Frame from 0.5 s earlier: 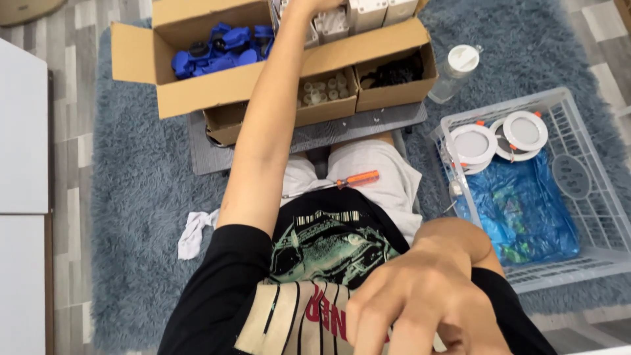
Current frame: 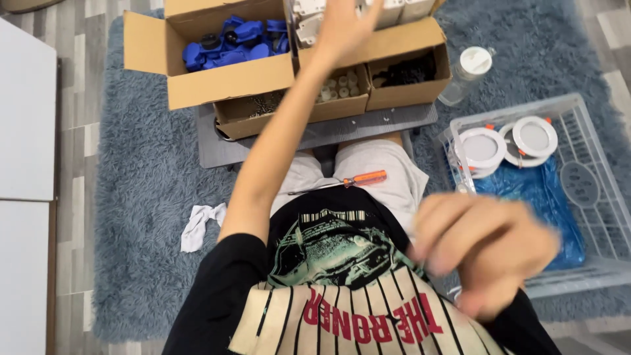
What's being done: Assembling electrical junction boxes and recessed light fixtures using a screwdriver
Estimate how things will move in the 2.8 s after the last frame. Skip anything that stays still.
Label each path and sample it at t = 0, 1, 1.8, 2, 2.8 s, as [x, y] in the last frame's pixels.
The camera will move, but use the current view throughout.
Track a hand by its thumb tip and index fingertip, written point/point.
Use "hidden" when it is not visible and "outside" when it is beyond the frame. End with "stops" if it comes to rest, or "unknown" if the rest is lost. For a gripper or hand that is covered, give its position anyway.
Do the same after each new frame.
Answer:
white round recessed light with orange clips: [480, 148] [480, 148] [368, 151] [195, 198] [184, 201]
left hand: [388, 9]/outside [331, 167]/[334, 158] [344, 197]/[340, 157] [344, 200]/[314, 141] [320, 192]/[299, 143]
right hand: [466, 298]/[477, 285] [524, 134]/[531, 134] [454, 142]/[467, 124] [345, 167]/[347, 147] [317, 164]/[308, 151]

